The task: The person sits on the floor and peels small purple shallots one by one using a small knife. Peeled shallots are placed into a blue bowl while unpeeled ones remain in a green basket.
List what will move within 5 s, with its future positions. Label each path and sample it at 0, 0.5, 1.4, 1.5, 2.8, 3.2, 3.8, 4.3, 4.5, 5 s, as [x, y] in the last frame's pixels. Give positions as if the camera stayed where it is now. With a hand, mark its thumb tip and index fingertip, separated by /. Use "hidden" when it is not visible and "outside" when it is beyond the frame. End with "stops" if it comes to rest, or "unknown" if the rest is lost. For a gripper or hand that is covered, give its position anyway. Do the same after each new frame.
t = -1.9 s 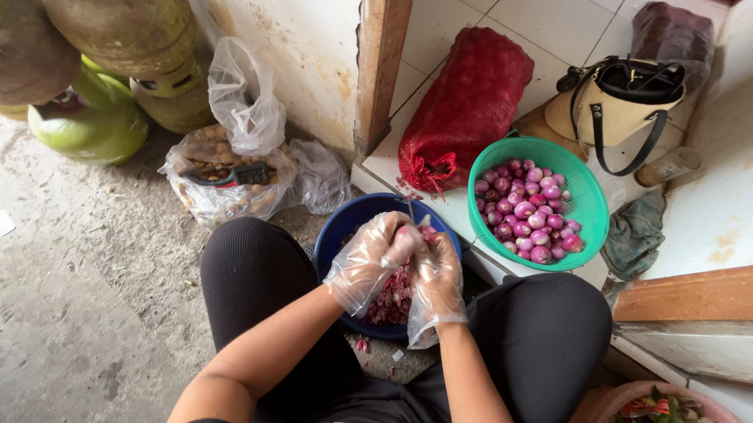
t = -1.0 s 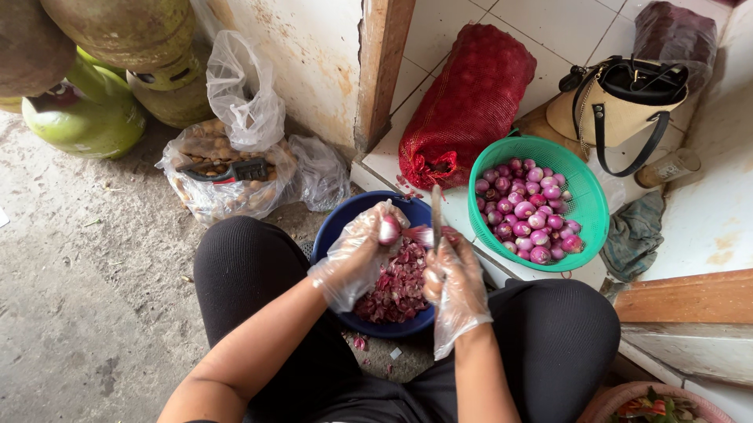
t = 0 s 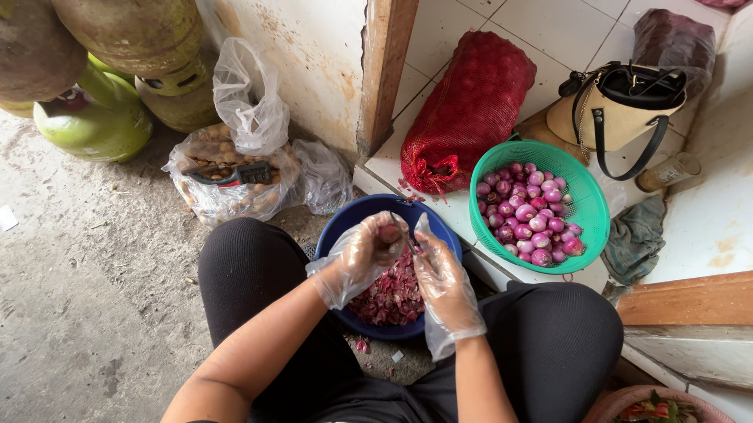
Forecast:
small knife: [411, 240] [395, 234] [415, 226] [418, 225] [426, 237] [418, 240] [413, 238] [424, 227] [430, 227] [415, 226]
purple shallot: [388, 234] [396, 238] [410, 248] [410, 245] [399, 227] [403, 236] stops
left hand: [388, 216]/[397, 232] [392, 217]/[403, 241] [412, 237]/[416, 244] [419, 254]/[421, 248] [398, 248]/[408, 207] [405, 258]/[412, 204] [405, 252]/[410, 198] [409, 256]/[420, 223] [408, 255]/[414, 224] [410, 256]/[407, 231]
right hand: [414, 262]/[416, 237] [407, 258]/[413, 231] [421, 247]/[420, 246] [424, 251]/[421, 248] [429, 263]/[426, 240] [426, 258]/[424, 240] [422, 266]/[419, 239] [433, 261]/[430, 237] [438, 258]/[432, 234] [426, 265]/[426, 236]

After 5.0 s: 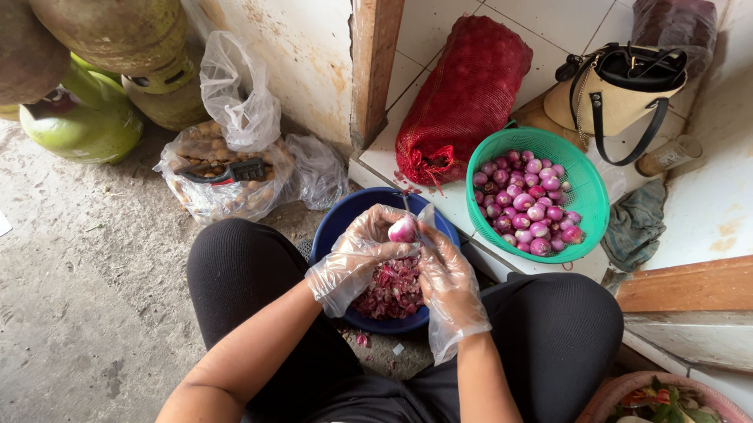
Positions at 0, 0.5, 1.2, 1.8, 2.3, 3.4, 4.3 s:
small knife: [412, 220] [412, 219] [426, 216] [421, 218] [410, 221] [437, 218] [411, 223]
right hand: [424, 258]/[423, 229] [423, 254]/[417, 227] [434, 247]/[429, 225] [429, 249]/[423, 228] [419, 254]/[415, 226] [440, 245]/[434, 222] [423, 259]/[420, 227]

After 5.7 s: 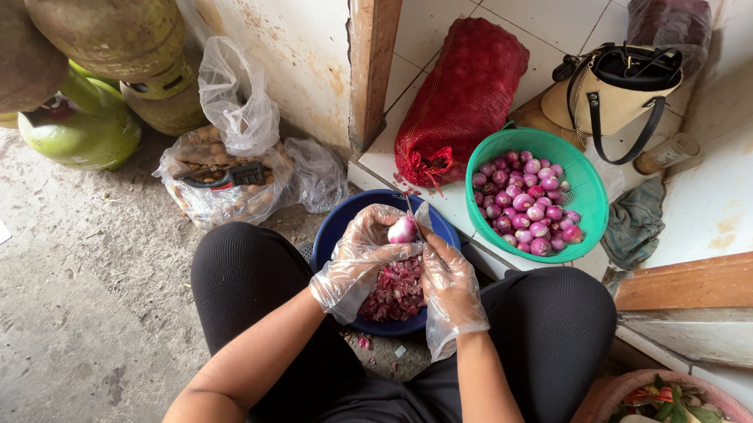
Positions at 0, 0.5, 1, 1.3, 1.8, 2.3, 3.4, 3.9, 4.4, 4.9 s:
small knife: [414, 220] [411, 223] [429, 214] [429, 218] [457, 212] [412, 226] [437, 217] [423, 236] stops
purple shallot: [401, 230] [399, 228] [398, 223] [403, 232] [387, 216] [389, 227] [376, 218] [390, 225] [396, 224] [403, 234]
left hand: [405, 250]/[397, 222] [403, 247]/[395, 220] [400, 228]/[403, 218] [403, 234]/[410, 223] [385, 225]/[388, 205] [394, 247]/[391, 216] [355, 201]/[384, 197] [379, 211]/[396, 200] [384, 218]/[402, 209] [399, 232]/[415, 219]
right hand: [423, 253]/[418, 231] [420, 259]/[417, 228] [433, 249]/[432, 224] [431, 252]/[427, 225] [453, 249]/[459, 219] [421, 263]/[415, 237] [439, 253]/[437, 223] [428, 266]/[426, 235] [426, 264]/[421, 240] [423, 266]/[424, 228]

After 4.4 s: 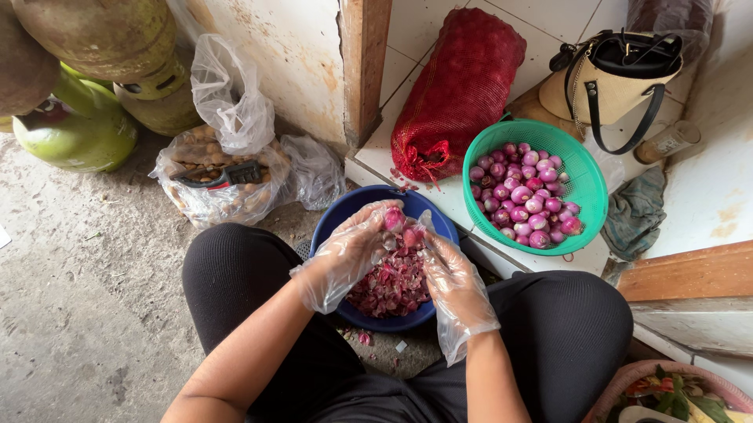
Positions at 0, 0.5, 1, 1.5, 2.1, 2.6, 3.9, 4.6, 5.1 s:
small knife: [421, 235] [423, 232] [396, 238] [398, 230] [399, 219] [424, 215] [410, 217] [409, 228] [382, 245]
purple shallot: [393, 220] [399, 230] [400, 229] [403, 228] [398, 225] [398, 224] [376, 226] [382, 223] [386, 232]
left hand: [381, 214]/[399, 204] [395, 228]/[411, 215] [386, 231]/[401, 223] [394, 232]/[413, 224] [394, 228]/[404, 220] [396, 224]/[409, 222] [366, 199]/[394, 219] [372, 199]/[400, 214] [378, 198]/[397, 240]
right hand: [424, 259]/[418, 235] [420, 261]/[421, 223] [412, 268]/[413, 229] [413, 263]/[418, 227] [408, 251]/[406, 225] [425, 243]/[420, 221] [419, 250]/[414, 229] [416, 257]/[410, 232] [401, 270]/[403, 228]

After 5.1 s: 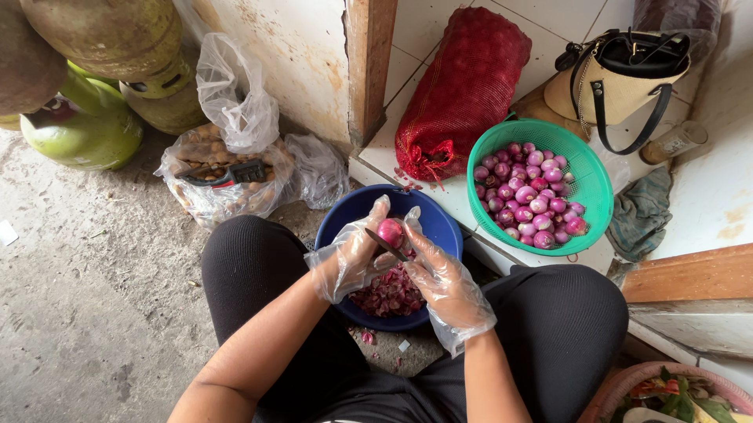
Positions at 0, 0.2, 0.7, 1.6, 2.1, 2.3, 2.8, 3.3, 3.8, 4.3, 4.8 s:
small knife: [386, 244] [384, 248] [384, 242] [385, 243] [386, 245] [388, 241] [390, 238] [392, 238] [391, 234] [404, 218] [403, 228]
left hand: [382, 198]/[401, 239] [391, 203]/[403, 246] [387, 210]/[408, 243] [389, 216]/[410, 227] [387, 210]/[406, 225] [386, 214]/[408, 224] [376, 221]/[408, 228] [386, 244]/[401, 231] [385, 219]/[393, 209] [387, 220]/[389, 210] [393, 225]/[390, 213]
right hand: [406, 270]/[407, 227] [404, 269]/[405, 228] [402, 264]/[411, 235] [402, 263]/[412, 222] [401, 264]/[413, 222] [403, 261]/[415, 222] [403, 261]/[415, 222] [403, 263]/[413, 226] [406, 259]/[415, 222] [414, 249]/[413, 229] [412, 255]/[412, 226]

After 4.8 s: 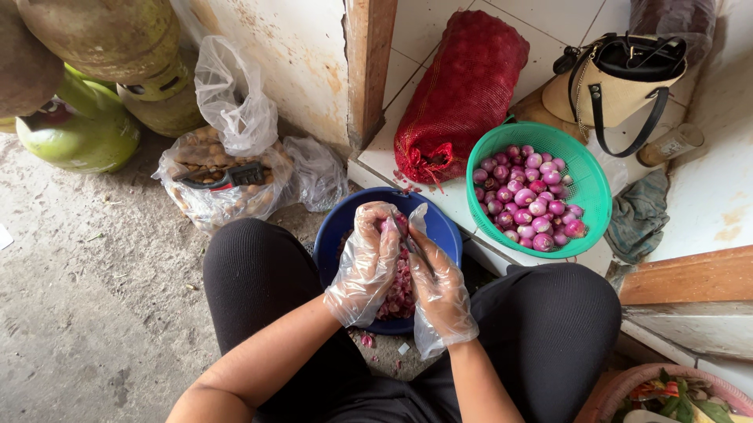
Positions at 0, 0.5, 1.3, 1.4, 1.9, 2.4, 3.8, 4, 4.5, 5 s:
small knife: [402, 231] [410, 232] [411, 219] [410, 219] [423, 218] [450, 212] [401, 248] [397, 255] [398, 260] [404, 232]
left hand: [393, 228]/[390, 216] [398, 227]/[393, 214] [404, 232]/[396, 216] [404, 232]/[396, 217] [396, 214]/[404, 203] [384, 218]/[410, 217] [441, 139]/[437, 143] [428, 171]/[426, 173] [441, 174]/[433, 158] [415, 167]/[423, 143]
right hand: [411, 258]/[412, 229] [416, 257]/[411, 232] [417, 252]/[413, 229] [416, 251]/[413, 227] [430, 251]/[423, 227] [450, 247]/[448, 221] [406, 256]/[404, 260] [409, 269]/[409, 265] [405, 269]/[407, 261] [411, 248]/[411, 230]

